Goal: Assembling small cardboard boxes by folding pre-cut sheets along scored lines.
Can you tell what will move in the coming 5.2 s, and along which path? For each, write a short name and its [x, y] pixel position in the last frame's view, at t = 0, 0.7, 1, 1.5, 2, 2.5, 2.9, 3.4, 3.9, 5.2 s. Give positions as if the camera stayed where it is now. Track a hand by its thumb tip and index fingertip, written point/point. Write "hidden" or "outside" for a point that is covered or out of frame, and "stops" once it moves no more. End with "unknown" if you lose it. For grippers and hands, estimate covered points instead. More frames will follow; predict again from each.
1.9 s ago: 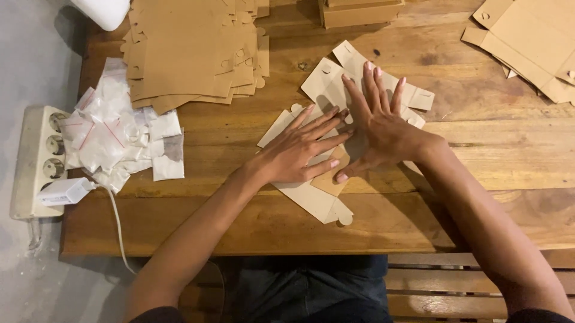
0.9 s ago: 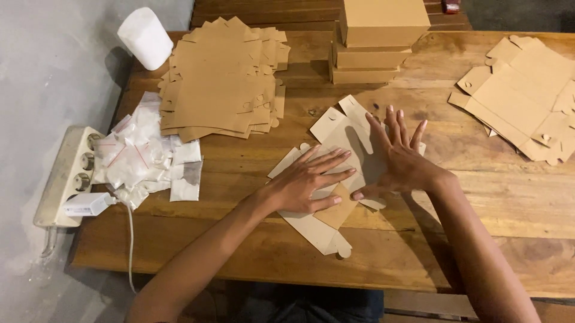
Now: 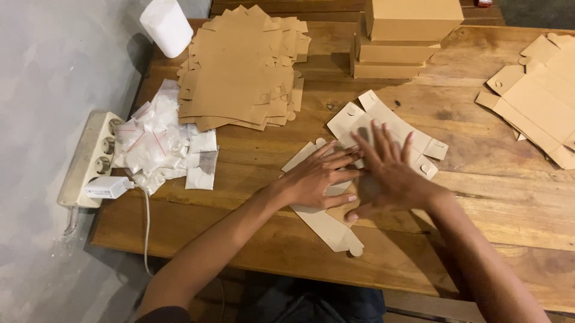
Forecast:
left hand: [356, 200]/[366, 179] [354, 198]/[370, 170] [355, 199]/[367, 173] [356, 199]/[367, 177] [354, 199]/[370, 172] [358, 201]/[357, 180] [353, 198]/[370, 171] [357, 202]/[358, 182] [355, 199]/[370, 172] [309, 160]/[306, 150]
right hand: [361, 222]/[351, 132] [369, 203]/[373, 116] [349, 223]/[347, 135] [361, 221]/[357, 132] [361, 213]/[365, 123] [349, 228]/[344, 145] [366, 202]/[377, 120] [340, 233]/[340, 147] [367, 199]/[380, 119] [335, 206]/[338, 149]

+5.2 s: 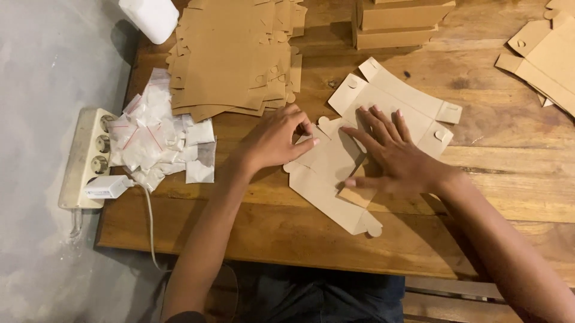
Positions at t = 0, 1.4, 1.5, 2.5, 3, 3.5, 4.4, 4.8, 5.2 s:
pre-cut cardboard box blank with pale inner face: [367, 147] [373, 147] [372, 148] [373, 148] [374, 150] [380, 202] [373, 207] [369, 210] [376, 191]
left hand: [312, 145]/[308, 134] [337, 165]/[344, 145] [337, 160]/[341, 140] [331, 162]/[335, 135] [335, 165]/[340, 134] [332, 188]/[340, 122] [327, 179]/[326, 108] [328, 182]/[326, 109] [324, 180]/[347, 139]
right hand: [343, 192]/[343, 130] [349, 158]/[344, 126] [348, 163]/[344, 126] [345, 163]/[342, 124] [345, 164]/[343, 127] [362, 167]/[360, 140] [373, 163]/[381, 144] [346, 192]/[338, 155] [360, 217]/[346, 213]

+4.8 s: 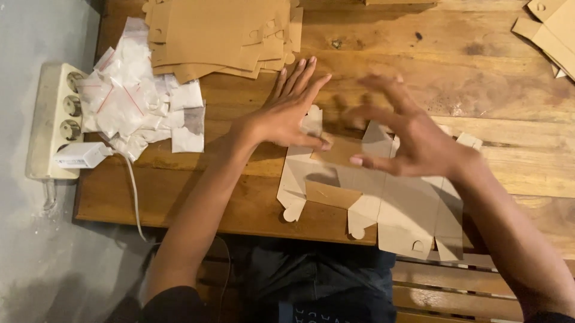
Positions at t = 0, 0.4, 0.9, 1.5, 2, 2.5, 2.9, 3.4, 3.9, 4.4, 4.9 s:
pre-cut cardboard box blank with pale inner face: [373, 182] [380, 162] [361, 107] [354, 106] stops
left hand: [329, 152]/[329, 72] [324, 151]/[351, 107] [334, 162]/[335, 131] [364, 142]/[381, 121] [364, 144]/[378, 120] [365, 145]/[378, 119] [366, 145]/[379, 121] [365, 146]/[378, 123] [365, 147]/[377, 109] stops
right hand: [352, 163]/[345, 123] [363, 189]/[349, 185] [380, 127]/[375, 127] [392, 126]/[392, 72] [381, 151]/[378, 68] [385, 132]/[401, 48] [377, 170]/[398, 56] [384, 143]/[415, 40] [388, 129]/[418, 36] [363, 180]/[381, 66] [379, 127]/[425, 32]

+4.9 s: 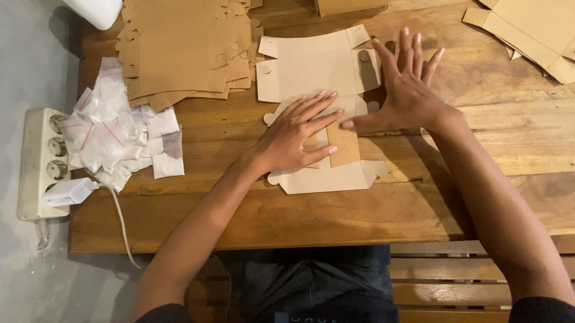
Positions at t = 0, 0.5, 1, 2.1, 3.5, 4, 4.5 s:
left hand: [336, 149]/[344, 111] [336, 148]/[345, 109] [335, 149]/[343, 110] [335, 148]/[343, 110] [334, 149]/[342, 113] [335, 150]/[343, 114] [339, 152]/[337, 99]
right hand: [345, 129]/[376, 34] [353, 121]/[361, 51] [346, 164]/[346, 64] [348, 141]/[359, 56] unknown

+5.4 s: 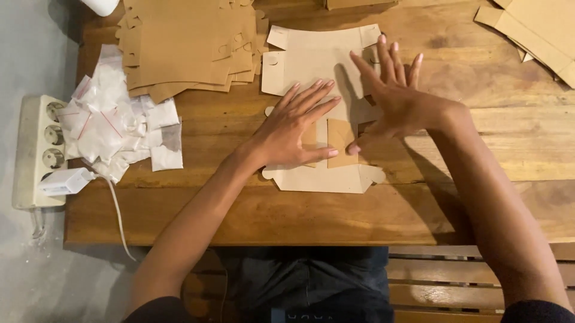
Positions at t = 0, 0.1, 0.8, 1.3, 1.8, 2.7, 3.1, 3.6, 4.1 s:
left hand: [338, 154]/[341, 97] [338, 154]/[340, 99] [337, 155]/[341, 99] [369, 304]/[415, 298] [418, 250]/[454, 243] [366, 155]/[392, 144] [321, 113]/[319, 115] [332, 135]/[329, 119] [334, 135]/[328, 121]
right hand: [351, 158]/[351, 48] [351, 165]/[343, 54] [350, 131]/[359, 43] [361, 158]/[330, 85] [365, 133]/[342, 82] [350, 155]/[336, 73] [334, 172]/[334, 73] [350, 134]/[366, 42] [350, 155]/[365, 45]

